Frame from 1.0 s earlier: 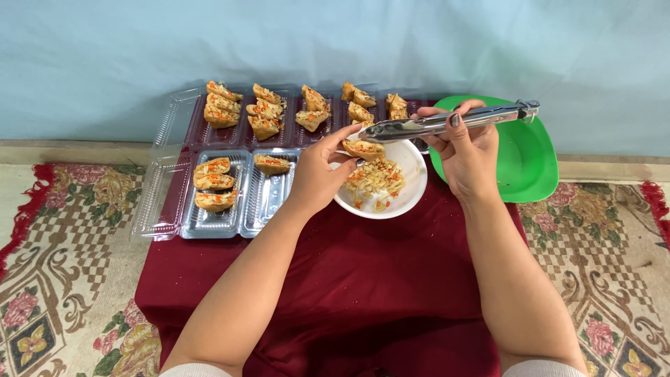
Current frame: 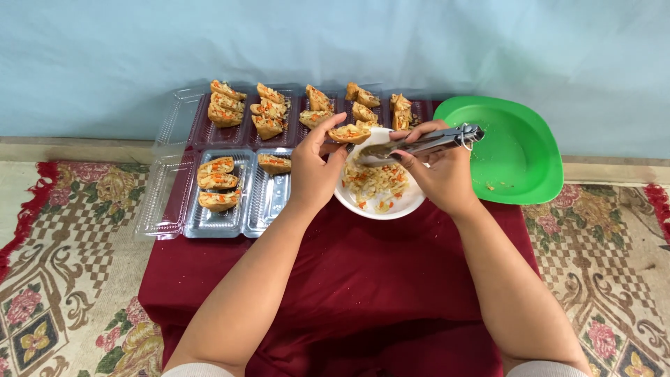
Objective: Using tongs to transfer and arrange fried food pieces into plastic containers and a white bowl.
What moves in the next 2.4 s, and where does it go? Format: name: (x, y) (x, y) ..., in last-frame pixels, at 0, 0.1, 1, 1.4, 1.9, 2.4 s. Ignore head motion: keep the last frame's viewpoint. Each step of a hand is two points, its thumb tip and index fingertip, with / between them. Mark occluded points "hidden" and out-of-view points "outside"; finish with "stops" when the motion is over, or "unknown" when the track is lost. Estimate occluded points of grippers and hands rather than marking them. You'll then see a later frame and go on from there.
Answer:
metal tongs: (421, 146) (412, 151) (458, 124) (447, 130) (467, 123) (454, 125)
stuffed fried tofu piece: (350, 134) (351, 135) (342, 133) (361, 146) stops
left hand: (342, 151)/(345, 114) (345, 152)/(347, 115) (337, 150)/(331, 111) (354, 163)/(356, 120) (352, 161)/(357, 123) (354, 160)/(361, 129)
right hand: (394, 151)/(411, 141) (385, 160)/(402, 147) (446, 116)/(458, 116) (443, 122)/(456, 121) (466, 115)/(478, 113) (448, 124)/(459, 119)

